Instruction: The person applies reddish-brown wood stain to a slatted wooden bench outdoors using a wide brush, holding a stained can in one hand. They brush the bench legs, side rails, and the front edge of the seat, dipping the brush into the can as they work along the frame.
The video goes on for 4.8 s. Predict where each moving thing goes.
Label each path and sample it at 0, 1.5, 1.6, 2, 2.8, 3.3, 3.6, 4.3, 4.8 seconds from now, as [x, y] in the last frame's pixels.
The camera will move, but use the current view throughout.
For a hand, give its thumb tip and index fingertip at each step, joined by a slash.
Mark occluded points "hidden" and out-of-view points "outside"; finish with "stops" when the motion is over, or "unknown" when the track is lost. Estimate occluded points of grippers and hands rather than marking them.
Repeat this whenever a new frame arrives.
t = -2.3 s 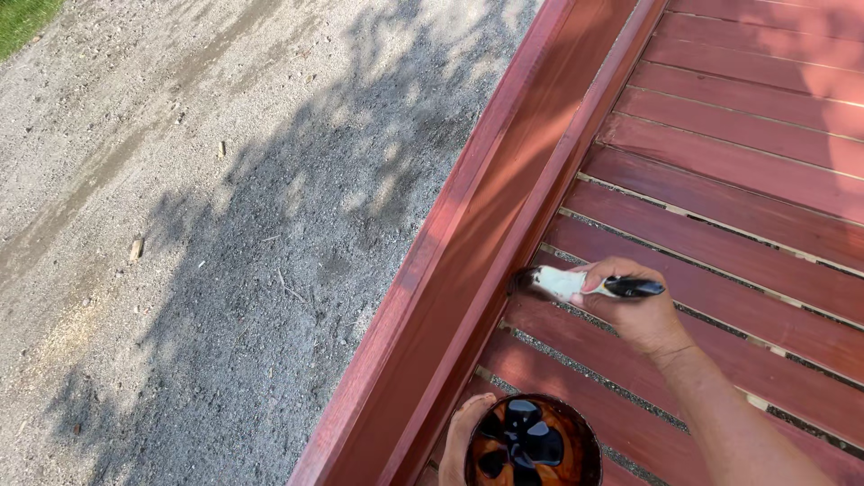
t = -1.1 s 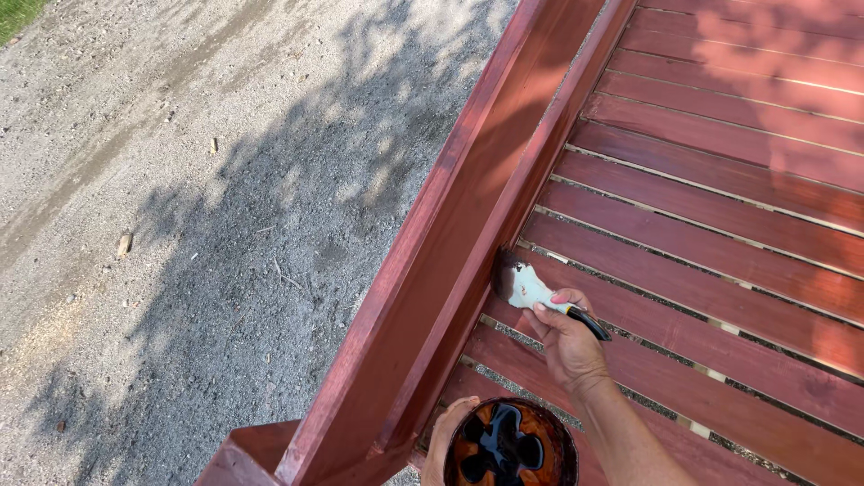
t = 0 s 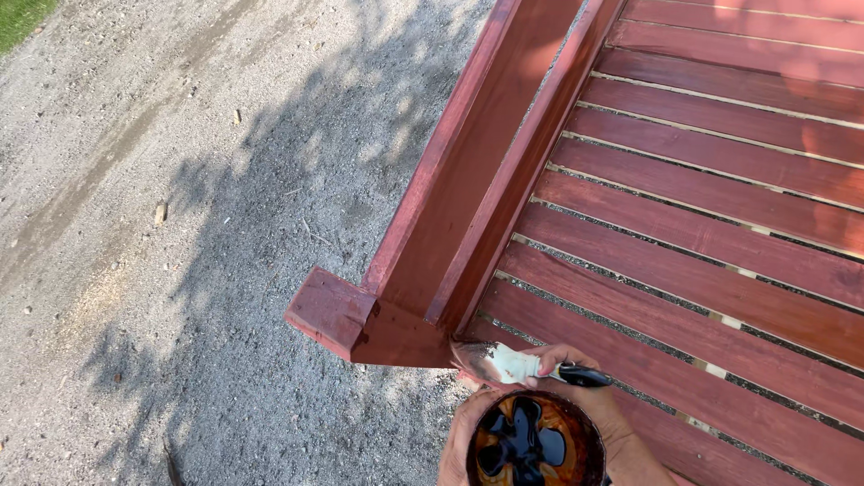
wide paintbrush with white and black handle: [527, 366] [604, 143] [613, 131] [617, 129] [625, 108] [594, 174] [567, 238] [544, 349] [516, 341]
stained can of wood stain: [535, 446] [582, 316] [584, 314] [566, 312] [554, 312] [556, 339] [525, 387] [518, 442] [508, 458]
left hand: [511, 437]/[493, 392] [565, 319]/[537, 283] [565, 318]/[538, 284] [553, 319]/[529, 284] [551, 315]/[528, 279] [541, 343]/[519, 302] [508, 388]/[487, 341] [498, 443]/[480, 391] [487, 462]/[467, 416]
right hand: [528, 385]/[542, 376] [600, 156]/[610, 145] [607, 141]/[620, 130] [614, 140]/[635, 129] [624, 120]/[648, 107] [592, 189]/[614, 177] [567, 256]/[586, 243] [556, 363]/[568, 352] [516, 337]/[527, 328]

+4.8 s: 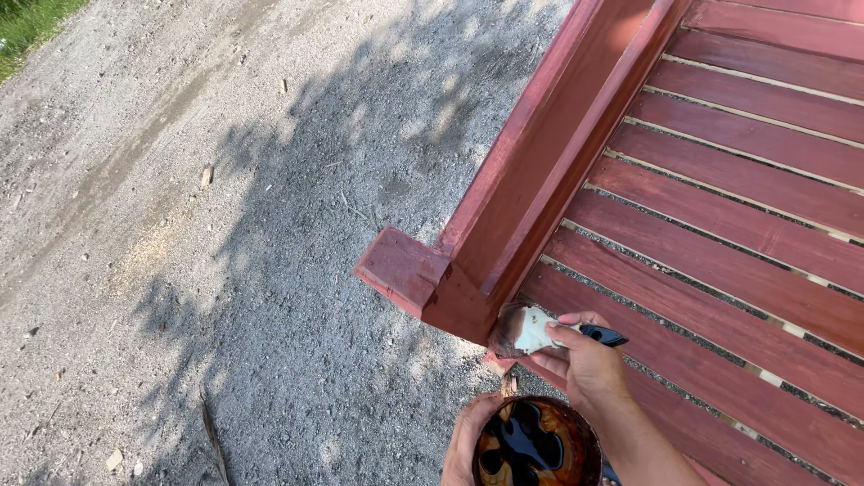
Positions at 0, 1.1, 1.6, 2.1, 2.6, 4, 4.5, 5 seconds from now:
wide paintbrush with white and black handle: [551, 332] [539, 430] [636, 376] [564, 334] [579, 363] [581, 318] [586, 317] [620, 330]
stained can of wood stain: [536, 446] [545, 407] [505, 422] [466, 428] [459, 420] [458, 401] stops
left hand: [514, 447]/[497, 400] [567, 464]/[515, 360] [533, 458]/[481, 367] [486, 444]/[450, 378] [415, 391]/[456, 379] [486, 452]/[425, 364] [494, 445]/[427, 365] [497, 442]/[423, 362]
right hand: [552, 328]/[564, 320] [554, 462]/[551, 456] [662, 394]/[669, 377] [581, 347]/[596, 344] [589, 367]/[606, 362] [579, 305]/[617, 292] [611, 328]/[630, 326] [646, 348]/[662, 342]

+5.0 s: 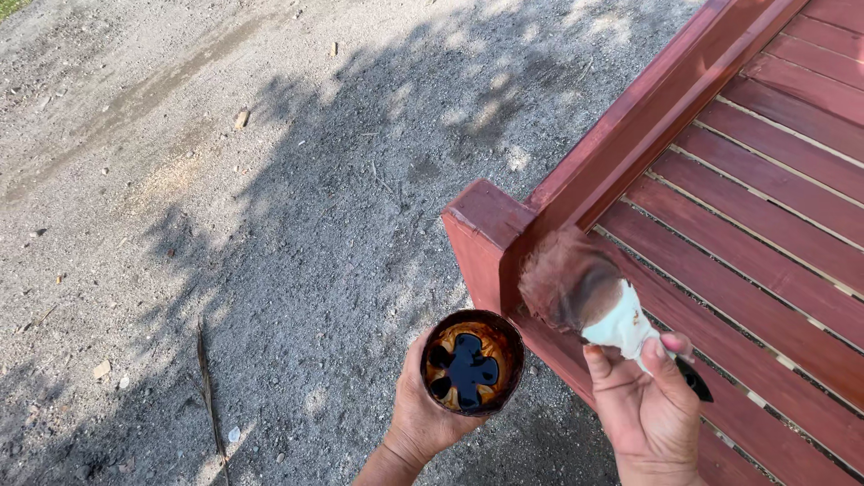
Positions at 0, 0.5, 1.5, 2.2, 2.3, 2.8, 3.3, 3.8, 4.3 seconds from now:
wide paintbrush with white and black handle: [632, 332] [565, 348] [593, 327] [574, 331] [577, 322] [625, 326] [656, 368] outside [469, 452]
stained can of wood stain: [471, 363] [474, 376] [470, 376] [470, 366] [474, 365] [477, 356] [475, 372] [486, 423] [484, 426]
left hand: [499, 409]/[443, 327] [502, 420]/[448, 339] [496, 422]/[443, 340] [493, 406]/[439, 328] [495, 409]/[441, 328] [485, 404]/[454, 311] [474, 419]/[460, 323] [491, 465]/[467, 360] [480, 462]/[475, 372]
right hand: [653, 352]/[669, 349] [574, 345]/[592, 346] [616, 337]/[631, 336] [578, 323]/[594, 324] [586, 316]/[600, 318] [650, 335]/[673, 339] [674, 386]/[708, 391] outside [471, 475]/[469, 466]

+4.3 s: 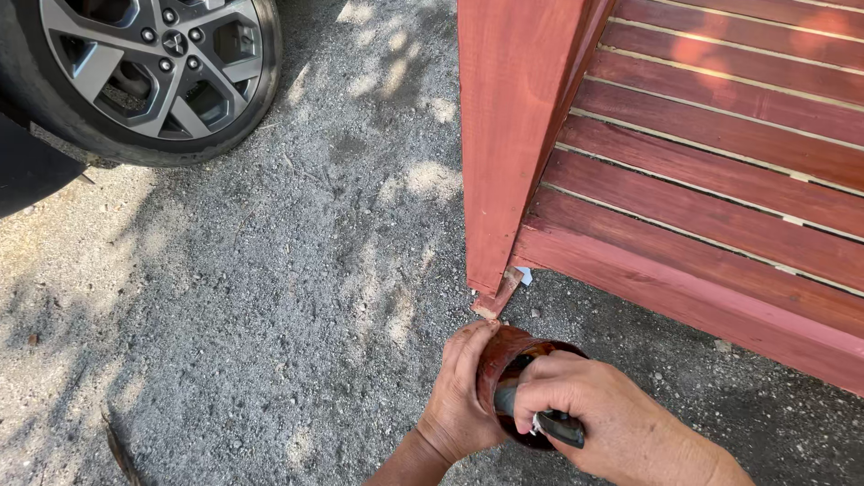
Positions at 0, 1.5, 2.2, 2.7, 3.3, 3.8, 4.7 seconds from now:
wide paintbrush with white and black handle: [527, 412] [594, 266] [524, 221] [526, 185] [532, 111] [543, 64] [545, 201]
stained can of wood stain: [524, 381] [490, 274] [477, 224] [472, 217] [476, 189] [462, 189] [427, 112]
left hand: [532, 426]/[492, 322] [489, 319]/[485, 256] [487, 272]/[464, 202] [480, 265]/[461, 196] [487, 226]/[462, 161] [474, 241]/[451, 168] [457, 170]/[399, 98]
right hand: [540, 438]/[534, 427] [594, 274]/[609, 260] [521, 256]/[505, 240] [519, 224]/[511, 214] [517, 158]/[503, 155] [533, 118]/[510, 111] [532, 224]/[535, 224]

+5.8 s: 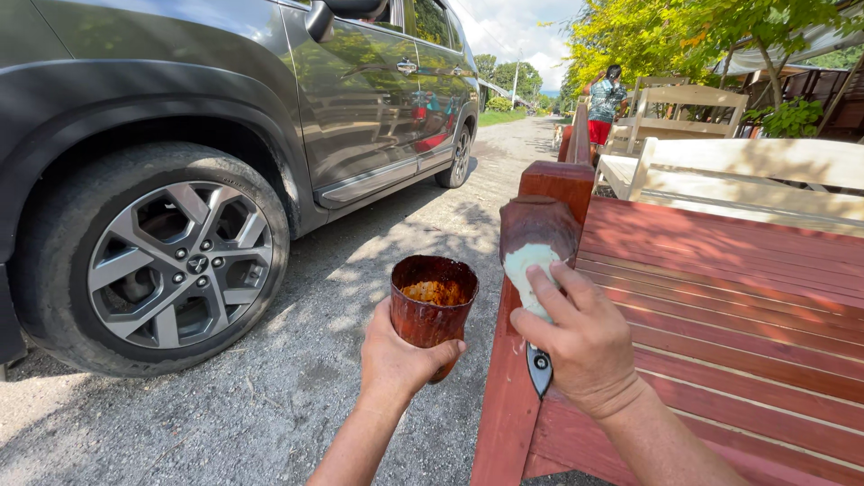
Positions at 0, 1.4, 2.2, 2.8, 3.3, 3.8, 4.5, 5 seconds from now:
wide paintbrush with white and black handle: [536, 290] [556, 373] [577, 353] [511, 457] [578, 235] [517, 473] outside outside
stained can of wood stain: [432, 305] [430, 363] [445, 384] [436, 385] [443, 369] [443, 420] outside outside
left hand: [461, 347]/[412, 298] [458, 403]/[410, 360] [473, 430]/[427, 380] [462, 428]/[415, 385] [468, 413]/[429, 367] [466, 460]/[419, 410] outside outside
right hand: [530, 324]/[525, 317] [554, 406]/[550, 405] [582, 376]/[574, 359] outside/[509, 473] [583, 260]/[575, 248] outside outside outside

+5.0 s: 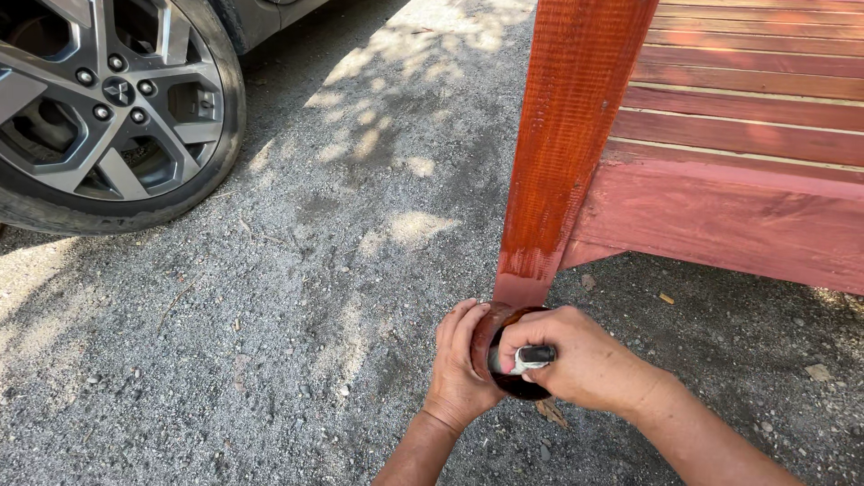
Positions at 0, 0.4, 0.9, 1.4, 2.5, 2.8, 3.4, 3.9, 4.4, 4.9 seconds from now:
wide paintbrush with white and black handle: [516, 359] [527, 358] [576, 329] [592, 290] [519, 347] [552, 297] [545, 340] [552, 349] [601, 282] [540, 387]
stained can of wood stain: [510, 351] [513, 337] [513, 324] [472, 301] [436, 307] [446, 306] [461, 310] [464, 306] [454, 291] [445, 306]
left hand: [522, 379]/[484, 305] [527, 386]/[486, 303] [529, 373]/[492, 300] [499, 345]/[443, 283] [463, 345]/[408, 295] [471, 347]/[418, 296] [486, 348]/[423, 299] [486, 343]/[429, 297] [485, 326]/[423, 283] [474, 340]/[411, 300]
right hand: [514, 372]/[509, 363] [528, 378]/[522, 364] [572, 354]/[569, 343] [604, 323]/[593, 312] [526, 363]/[513, 351] [559, 324]/[556, 309] [550, 359]/[542, 344] [566, 371]/[549, 357] [600, 327]/[590, 316] [545, 412]/[533, 407]

